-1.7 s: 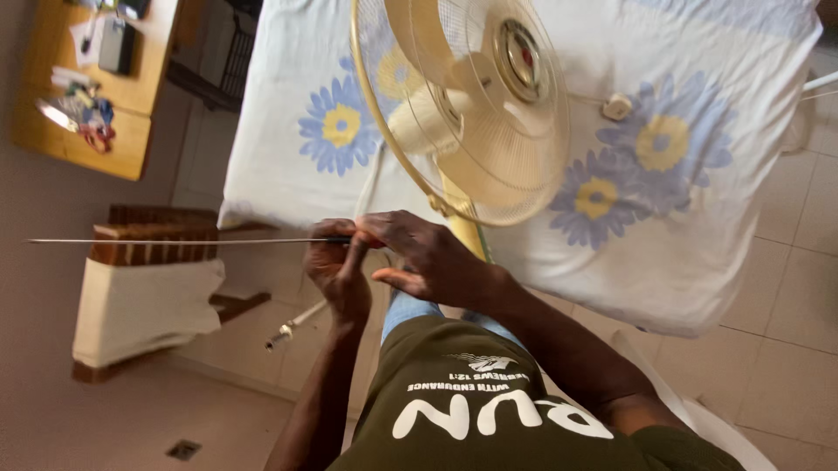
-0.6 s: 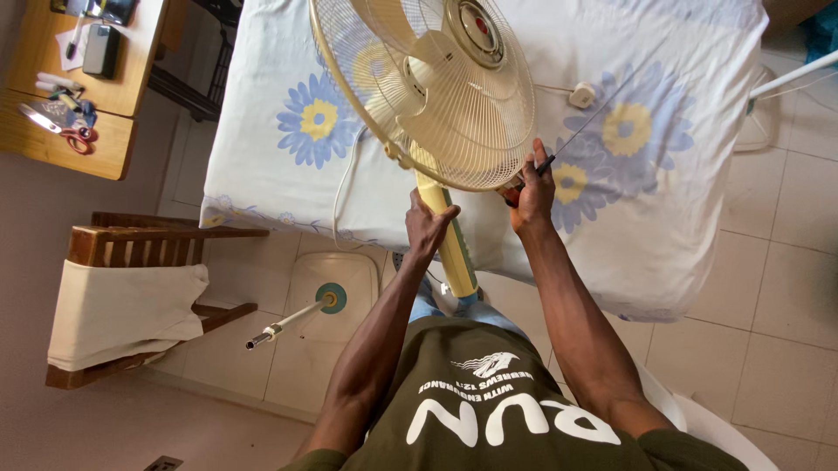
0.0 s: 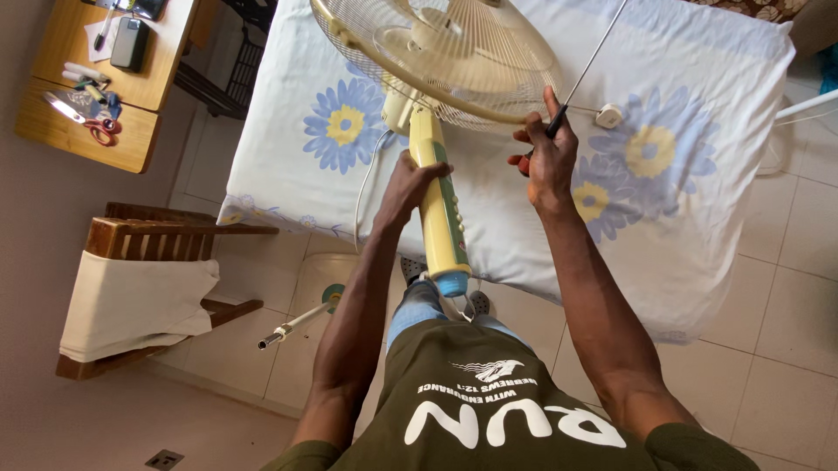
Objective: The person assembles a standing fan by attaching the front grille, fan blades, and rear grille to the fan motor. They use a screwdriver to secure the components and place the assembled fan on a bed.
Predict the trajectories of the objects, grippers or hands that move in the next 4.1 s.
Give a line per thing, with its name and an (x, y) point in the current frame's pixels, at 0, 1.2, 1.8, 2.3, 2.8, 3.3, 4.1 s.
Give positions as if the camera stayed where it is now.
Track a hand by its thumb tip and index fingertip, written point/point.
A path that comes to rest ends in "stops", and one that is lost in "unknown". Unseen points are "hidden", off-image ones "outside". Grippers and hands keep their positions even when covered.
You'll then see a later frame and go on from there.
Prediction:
long screwdriver with red and black handle: (574, 92) (514, 57) (614, 99) (626, 84) (617, 42) (608, 16) hidden
fan body with rear grille and green control panel: (419, 107) (396, 83) (442, 110) (450, 94) (449, 70) (453, 68) (430, 94)
front wire grille with metal badge: (456, 20) (409, 21) (476, 14) outside outside outside (413, 20)
cream three-blade fan propeller: (439, 29) (406, 26) (455, 38) (463, 17) outside outside (418, 43)
left hand: (447, 171)/(441, 169) (389, 125)/(393, 138) (484, 175)/(456, 156) (491, 167)/(470, 138) (484, 138)/(466, 114) (490, 136)/(479, 114) (441, 166)/(439, 168)
right hand: (532, 112)/(548, 90) (479, 75)/(487, 43) (571, 121)/(562, 114) (572, 106)/(569, 108) (565, 61)/(563, 67) (555, 48)/(558, 52) (525, 207)/(527, 204)

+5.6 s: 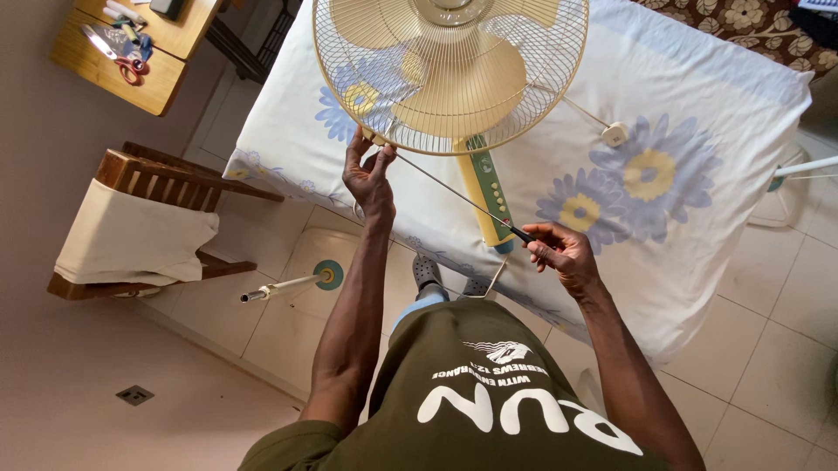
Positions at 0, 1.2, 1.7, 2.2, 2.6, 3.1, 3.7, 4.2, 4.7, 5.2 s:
long screwdriver with red and black handle: (477, 208) (484, 201) (489, 196) (487, 201) (485, 200) (622, 191) hidden hidden (612, 242) (612, 242)
front wire grille with metal badge: (450, 10) (450, 10) (450, 10) (450, 10) (450, 10) (450, 10) (450, 10) (507, 20) (518, 33) (503, 31)
left hand: (389, 146)/(361, 125) (372, 140)/(374, 136) (370, 141)/(375, 140) (368, 143)/(373, 143) (369, 142)/(372, 141) (385, 141)/(382, 143) (321, 114)/(336, 115) (335, 54)/(343, 54) (333, 54)/(340, 53) (310, 41)/(324, 32)
right hand: (532, 245)/(527, 230) (550, 226)/(543, 212) (546, 232)/(558, 198) (550, 222)/(544, 211) (545, 228)/(540, 218) (639, 239)/(636, 231) (557, 113)/(560, 109) (340, 23)/(348, 21) (346, 38)/(365, 24) (327, 17)/(349, 14)

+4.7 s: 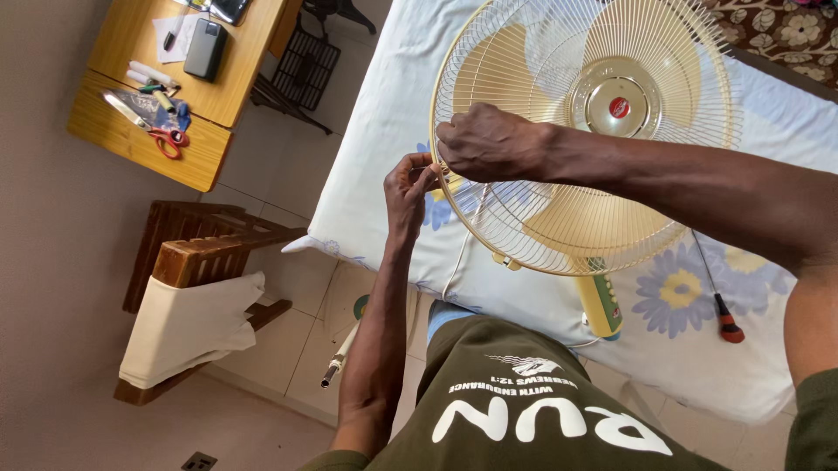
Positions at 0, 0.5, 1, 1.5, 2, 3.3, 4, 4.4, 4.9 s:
long screwdriver with red and black handle: (715, 290) (715, 290) (715, 290) (715, 290) (715, 290) (715, 290) (641, 297) (616, 274) (654, 276)
front wire grille with metal badge: (609, 111) (599, 114) (572, 116) (657, 130) outside outside (732, 211) (707, 196) (727, 192)
white power plug with cord: (710, 192) (710, 192) (710, 192) (710, 192) (710, 192) (724, 219) (727, 248) (728, 266) (728, 266)
left hand: (434, 164)/(436, 159) (418, 160)/(427, 147) (436, 157)/(430, 154) (552, 230)/(524, 185) outside (706, 240)/(711, 225) (626, 276)/(639, 242) (653, 320)/(638, 298) (679, 331)/(672, 302)
right hand: (454, 154)/(472, 139) (447, 148)/(469, 144) (595, 126)/(633, 104) (817, 220)/(830, 196) outside outside outside (807, 299)/(785, 288) (825, 299)/(796, 296)

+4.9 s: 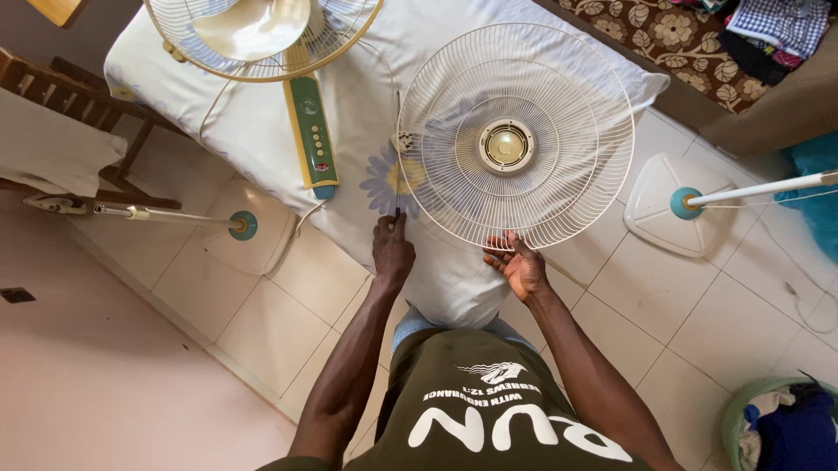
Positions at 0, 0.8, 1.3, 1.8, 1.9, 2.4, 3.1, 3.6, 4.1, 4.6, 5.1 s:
long screwdriver with red and black handle: (397, 183) (429, 212) stops
front wire grille with metal badge: (509, 141) (555, 198) stops
cream three-blade fan propeller: (255, 18) (255, 18) (255, 18) (255, 18) (255, 18) outside outside outside outside stops
left hand: (402, 241)/(403, 211) (391, 243)/(379, 225) (334, 246)/(332, 236) (278, 188)/(280, 181) (267, 164)/(268, 154) (318, 11)/outside (313, 14)/outside (311, 12)/outside (312, 12)/outside (311, 8)/outside (305, 5)/outside
right hand: (513, 233)/(504, 233) (468, 257)/(468, 255) (375, 275)/(379, 267) (298, 162)/(315, 168) (291, 109)/(311, 117) outside outside outside outside outside outside

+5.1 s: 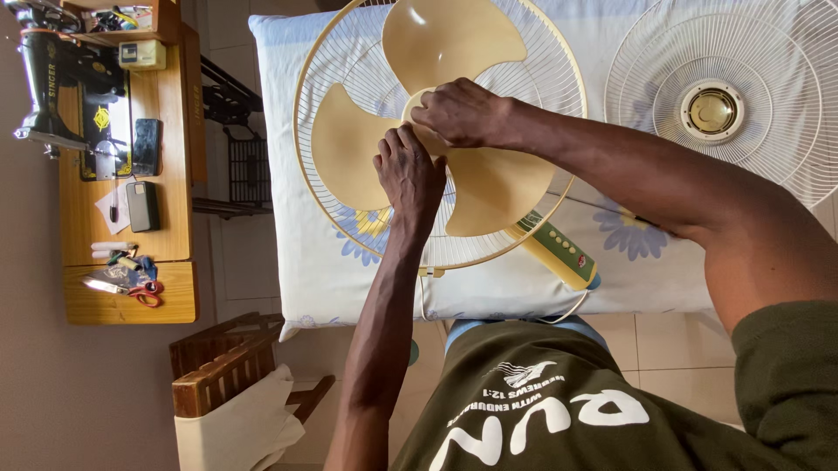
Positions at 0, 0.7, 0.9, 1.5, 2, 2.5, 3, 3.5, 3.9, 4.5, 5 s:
fan body with rear grille and green control panel: (458, 164) (458, 164) (458, 164) (458, 164) (458, 164) (409, 169) (422, 158) (446, 172) (464, 177) (460, 183) (462, 183)
cream three-blade fan propeller: (431, 118) (441, 120) (440, 125) (474, 87) (702, 22) (693, 48) (745, 78) (708, 40) (577, 46) (550, 80) (528, 74)
left hand: (442, 160)/(409, 129) (458, 165)/(413, 129) (461, 163)/(411, 101) (498, 129)/(461, 42) (524, 275)/(491, 258) (455, 203)/(439, 202) (434, 212)/(430, 205) (439, 223)/(437, 216) (449, 233)/(448, 216) (442, 224)/(448, 215) (460, 246)/(448, 233)
right hand: (431, 121)/(437, 112) (474, 53)/(470, 65) (533, 96)/(530, 101) (610, 107)/(588, 93) (738, 124)/(738, 101) (707, 148)/(712, 131) (730, 156)/(727, 156) (723, 129)/(720, 124) (614, 112)/(612, 105) (599, 140)/(598, 152) (583, 211)/(581, 208)

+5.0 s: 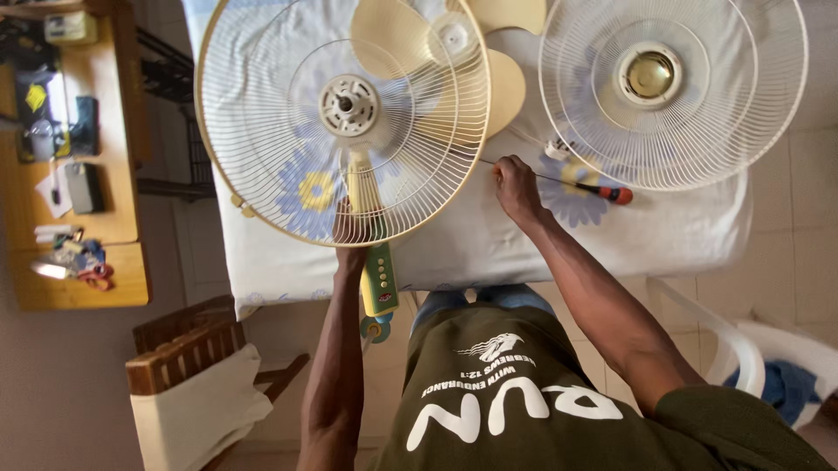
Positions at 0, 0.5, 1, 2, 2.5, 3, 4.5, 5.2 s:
fan body with rear grille and green control panel: (356, 147) (325, 135) stops
left hand: (373, 213)/(362, 201) (325, 264)/(307, 259) (346, 166)/(315, 135) (366, 170)/(333, 120) stops
right hand: (500, 175)/(497, 172) (474, 151)/(481, 146) (328, 116)/(327, 80) (338, 109)/(337, 87) (345, 104)/(328, 100) (340, 104)/(348, 90) (338, 105)/(327, 103) (321, 102)/(297, 91)

